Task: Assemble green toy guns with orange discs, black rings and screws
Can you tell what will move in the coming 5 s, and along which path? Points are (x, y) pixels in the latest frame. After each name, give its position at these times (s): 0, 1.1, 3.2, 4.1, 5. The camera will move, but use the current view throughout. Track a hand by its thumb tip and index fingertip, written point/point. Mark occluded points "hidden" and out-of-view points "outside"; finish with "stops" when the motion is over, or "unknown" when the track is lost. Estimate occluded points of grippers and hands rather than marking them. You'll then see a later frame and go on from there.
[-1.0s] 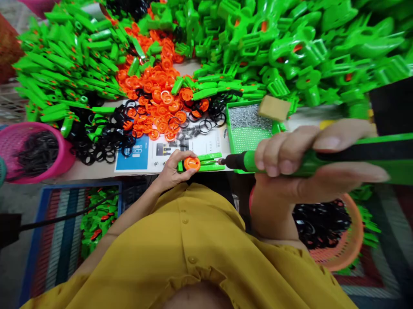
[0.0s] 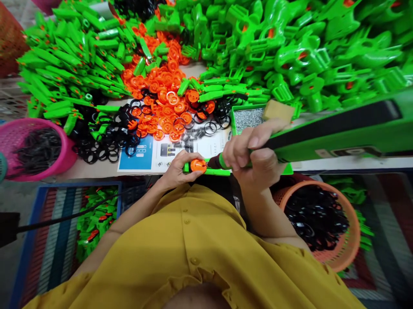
green electric screwdriver: (326, 137) (359, 166) (255, 85) (305, 161) hidden
green toy gun with orange disc: (205, 167) (202, 164) (200, 163) (169, 167) hidden
left hand: (201, 170)/(202, 161) (198, 168)/(196, 157) (194, 166)/(196, 152) (150, 157)/(168, 155) (99, 202)/(99, 202)
right hand: (249, 152)/(243, 143) (295, 156)/(295, 158) (169, 153)/(181, 139) (188, 172)/(192, 133) (150, 202)/(143, 192)

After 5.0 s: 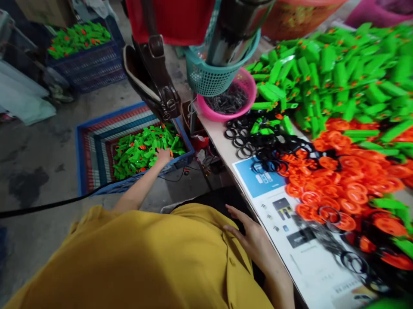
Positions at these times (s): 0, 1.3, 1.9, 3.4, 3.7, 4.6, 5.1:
left hand: (183, 153)/(180, 151) (263, 158)/(260, 136) (254, 162)/(263, 141) (244, 166)/(261, 148) stops
right hand: (227, 222)/(226, 205) (286, 143)/(287, 139) (304, 136)/(295, 134) (337, 153)/(345, 147) (403, 142)/(399, 150) (371, 171)/(357, 157) (404, 163)/(395, 160)

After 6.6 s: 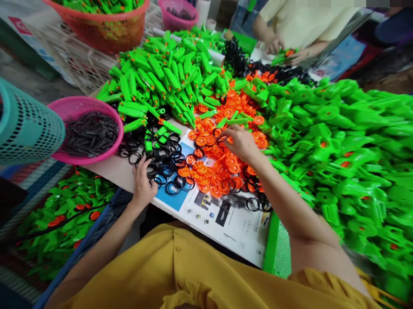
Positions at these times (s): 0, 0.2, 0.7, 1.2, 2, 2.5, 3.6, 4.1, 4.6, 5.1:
left hand: (153, 179)/(151, 159) (153, 180)/(151, 159) (154, 180)/(151, 159) (151, 180)/(150, 162) (193, 191)/(204, 183) (207, 154)/(209, 148) (223, 149)/(227, 129) (210, 127)/(215, 123) (221, 112)/(231, 108) (209, 106)/(214, 107)
right hand: (223, 141)/(217, 138) (209, 148)/(206, 145) (227, 158)/(224, 156) (205, 169)/(204, 169) (214, 181)/(213, 181) (238, 152)/(237, 150) (241, 151)/(238, 136) (240, 128)/(235, 116) (249, 136)/(242, 131) (247, 114)/(242, 105)

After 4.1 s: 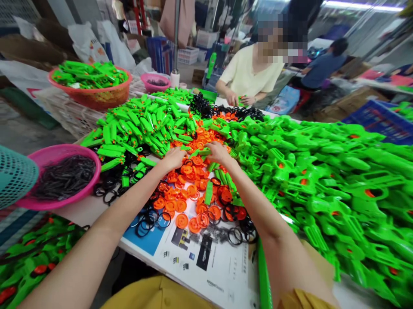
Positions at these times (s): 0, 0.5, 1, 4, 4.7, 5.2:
left hand: (180, 159)/(186, 155) (191, 145)/(200, 141) (181, 141)/(185, 141) (203, 145)/(205, 149) (184, 171)/(196, 171) (177, 163)/(180, 158)
right hand: (207, 157)/(203, 148) (217, 164)/(212, 159) (212, 146)/(208, 139) (199, 144)/(195, 147) (171, 214)/(160, 206) (170, 184)/(162, 177)

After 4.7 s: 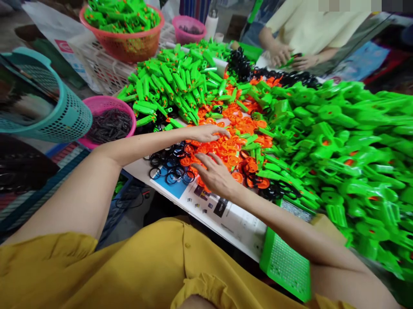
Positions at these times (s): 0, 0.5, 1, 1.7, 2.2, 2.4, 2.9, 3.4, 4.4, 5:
left hand: (217, 137)/(229, 139) (207, 130)/(210, 127) (216, 124)/(216, 125) (238, 140)/(242, 135) (218, 142)/(220, 138) (225, 144)/(227, 139) (231, 140)/(235, 139) (234, 137)/(236, 126) (215, 140)/(225, 130) (201, 174)/(206, 159)
right hand: (202, 173)/(191, 165) (198, 150)/(191, 143) (211, 128)/(207, 125) (249, 134)/(249, 131) (238, 148)/(237, 147) (254, 130)/(250, 123) (250, 134)/(247, 118) (246, 134)/(243, 120) unknown

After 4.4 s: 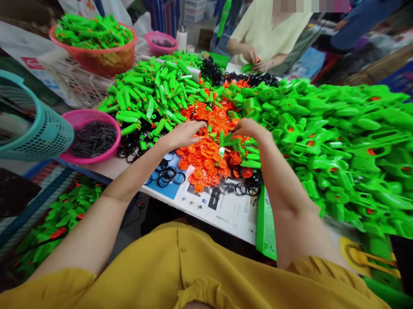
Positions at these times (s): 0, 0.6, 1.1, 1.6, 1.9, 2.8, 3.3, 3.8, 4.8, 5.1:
green toy gun body: hidden hidden hidden hidden hidden (186, 204) (171, 198) (173, 195) (190, 196) (192, 187)
orange disc: hidden hidden hidden hidden hidden hidden hidden (197, 186) (188, 195) (197, 192)
left hand: (198, 139)/(206, 129) (190, 172)/(193, 157) (185, 164)/(183, 158) (163, 151)/(158, 146) (171, 156)/(167, 146) (188, 216)/(192, 194) (172, 207)/(172, 192) (172, 205)/(174, 190) (187, 204)/(191, 189) (189, 196)/(191, 182)

